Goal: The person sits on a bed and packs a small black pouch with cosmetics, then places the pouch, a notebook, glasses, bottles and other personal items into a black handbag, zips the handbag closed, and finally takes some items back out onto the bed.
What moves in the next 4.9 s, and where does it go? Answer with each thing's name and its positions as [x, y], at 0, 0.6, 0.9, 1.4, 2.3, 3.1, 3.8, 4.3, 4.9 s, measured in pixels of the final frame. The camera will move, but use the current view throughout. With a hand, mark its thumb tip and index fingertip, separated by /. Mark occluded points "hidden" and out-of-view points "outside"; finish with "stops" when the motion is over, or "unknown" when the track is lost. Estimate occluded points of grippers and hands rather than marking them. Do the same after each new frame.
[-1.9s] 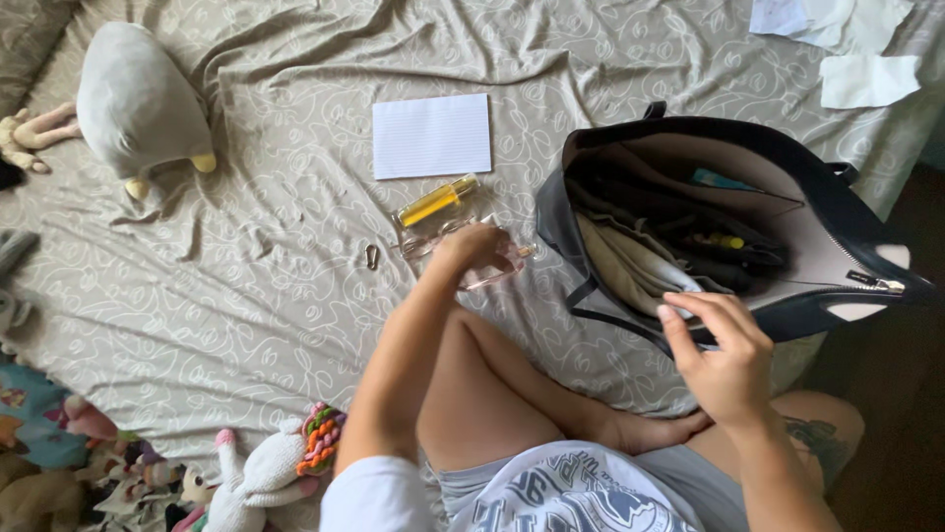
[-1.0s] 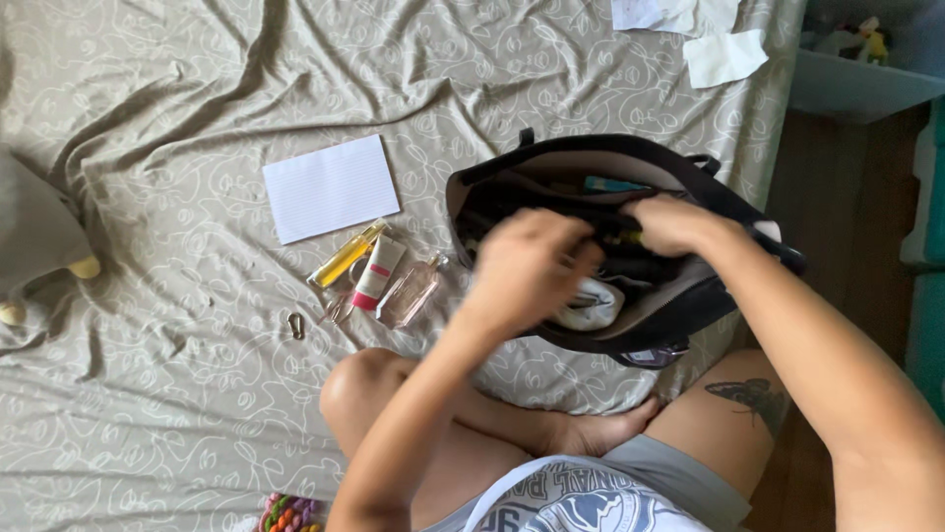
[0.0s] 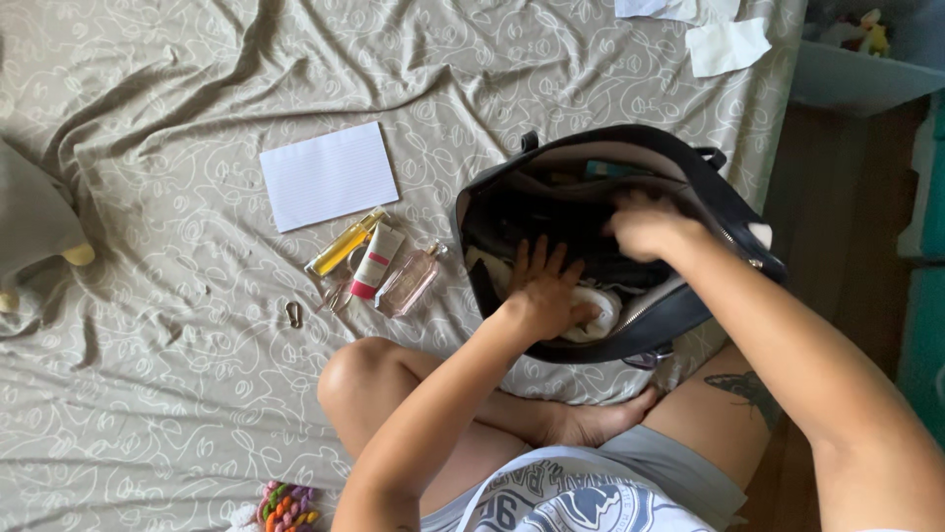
black handbag: [608, 244] [607, 240] [606, 226] [608, 231] [610, 244] [665, 187] [688, 177] [688, 177] [651, 165]
red lip balm stick: hidden hidden hidden hidden [881, 244] outside [464, 258] [456, 274] [456, 274]
purple clip-on sanitizer bottle: [645, 359] [645, 359] hidden hidden [661, 338] [697, 310] [723, 290] stops
left hand: [595, 311]/[578, 260] [597, 306]/[573, 249] [596, 310]/[573, 252] [600, 306]/[578, 245] [445, 191]/[425, 159] [511, 119]/[502, 95] [464, 348]/[465, 340] [481, 347]/[481, 338] [794, 159]/[779, 164]
right hand: [631, 230]/[600, 220] [540, 213]/[537, 206] [532, 202]/[528, 190] [530, 207]/[542, 199] [778, 235]/[833, 227] [870, 151]/[901, 151] [454, 268]/[473, 246] [514, 302]/[524, 281] [938, 149]/outside

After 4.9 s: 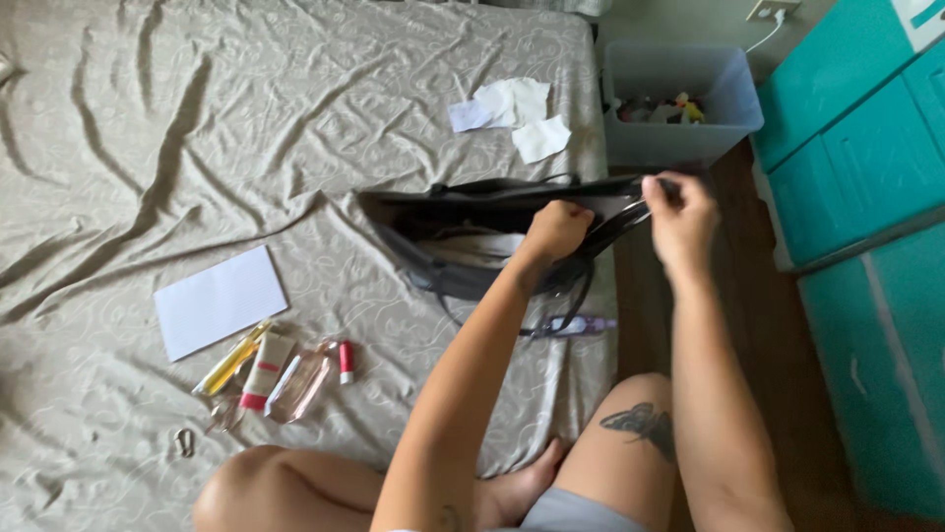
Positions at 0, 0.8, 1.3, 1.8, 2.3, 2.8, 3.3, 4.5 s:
black handbag: [495, 236] [508, 259] [518, 239] [516, 236] [535, 214] [530, 224] [510, 222] [504, 215]
purple clip-on sanitizer bottle: [577, 324] [577, 324] [577, 324] [608, 328] [655, 334] [613, 272] [560, 254] [562, 228]
left hand: [590, 208]/[588, 214] [639, 253]/[623, 248] [390, 228]/[377, 220] [519, 337]/[519, 332] [574, 327]/[551, 307] [567, 52]/[581, 67] [488, 4]/[481, 11] [455, 188]/[420, 172]
right hand: [657, 178]/[671, 176] [699, 243]/[691, 259] [707, 199]/[691, 200] [558, 343]/[549, 327] [624, 323]/[617, 317] [603, 221]/[598, 231] [579, 235]/[563, 240] [553, 126]/[573, 153]

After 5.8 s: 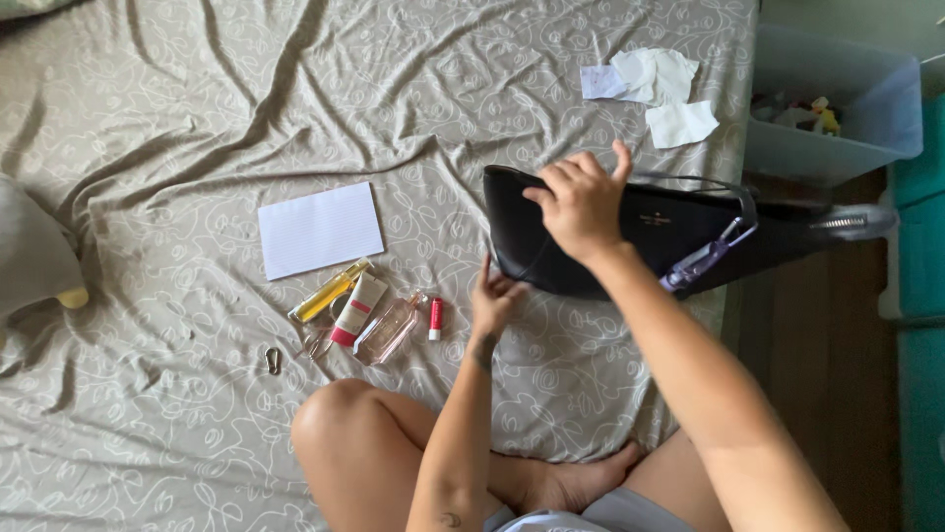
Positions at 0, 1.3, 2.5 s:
purple clip-on sanitizer bottle: [694, 265] [744, 244] [740, 270]
left hand: [528, 287]/[486, 255] [554, 278]/[523, 235] [561, 280]/[511, 231]
right hand: [525, 191]/[540, 178] [573, 188]/[580, 148] [841, 287]/[853, 279]

